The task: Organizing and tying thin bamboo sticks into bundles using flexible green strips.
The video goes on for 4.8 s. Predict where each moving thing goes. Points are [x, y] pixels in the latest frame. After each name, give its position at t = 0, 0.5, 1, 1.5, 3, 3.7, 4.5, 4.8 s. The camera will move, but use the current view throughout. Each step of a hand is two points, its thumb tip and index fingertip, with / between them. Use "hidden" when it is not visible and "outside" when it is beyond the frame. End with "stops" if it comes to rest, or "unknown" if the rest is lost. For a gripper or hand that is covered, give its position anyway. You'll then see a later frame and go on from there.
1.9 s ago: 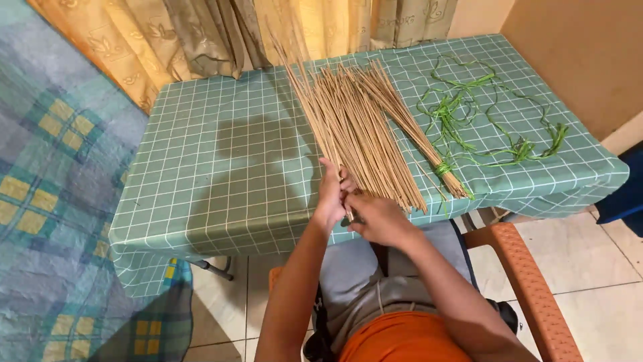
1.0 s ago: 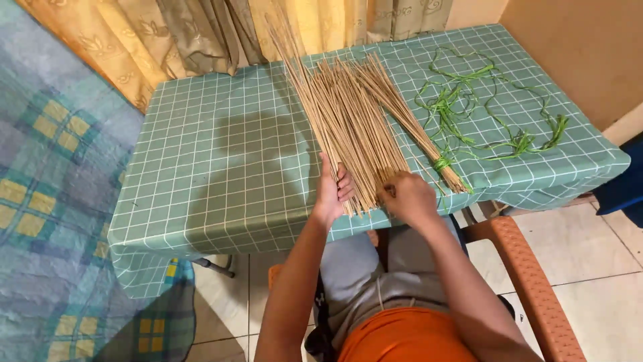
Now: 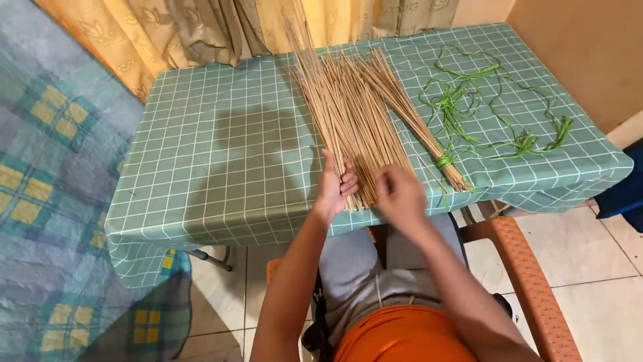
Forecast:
left hand: [321, 149]/[349, 168] [331, 147]/[350, 170] [318, 149]/[348, 170] [320, 149]/[347, 170] [328, 156]/[356, 172] [360, 156]/[353, 174] [331, 144]/[354, 169] [331, 147]/[347, 170]
right hand: [377, 177]/[374, 176] [345, 216]/[359, 213] [349, 220]/[365, 212] [374, 186]/[386, 184] [355, 202]/[350, 205] [348, 206]/[345, 206] [348, 205]/[357, 193] [352, 213]/[359, 190]

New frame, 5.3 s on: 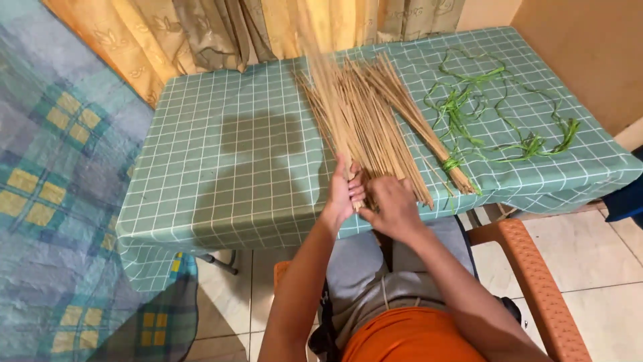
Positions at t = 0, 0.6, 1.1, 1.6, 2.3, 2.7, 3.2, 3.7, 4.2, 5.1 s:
untied bunch of thin bamboo sticks: [331, 109] [328, 116] [329, 115] [336, 113] [337, 111] [337, 109] [347, 106] [334, 114] stops
left hand: [335, 153]/[354, 172] [329, 152]/[350, 174] [332, 153]/[353, 173] [356, 153]/[362, 169] [362, 155]/[368, 169] [361, 157]/[361, 181] [345, 151]/[367, 172] [336, 152]/[356, 172] stops
right hand: [360, 212]/[369, 192] [417, 180]/[425, 186] [454, 162]/[453, 160] [376, 195]/[373, 192] [363, 207]/[366, 206] [366, 156]/[362, 156] [367, 150]/[360, 154] [367, 247]/[371, 238] [358, 219]/[368, 213] [422, 187]/[421, 175]

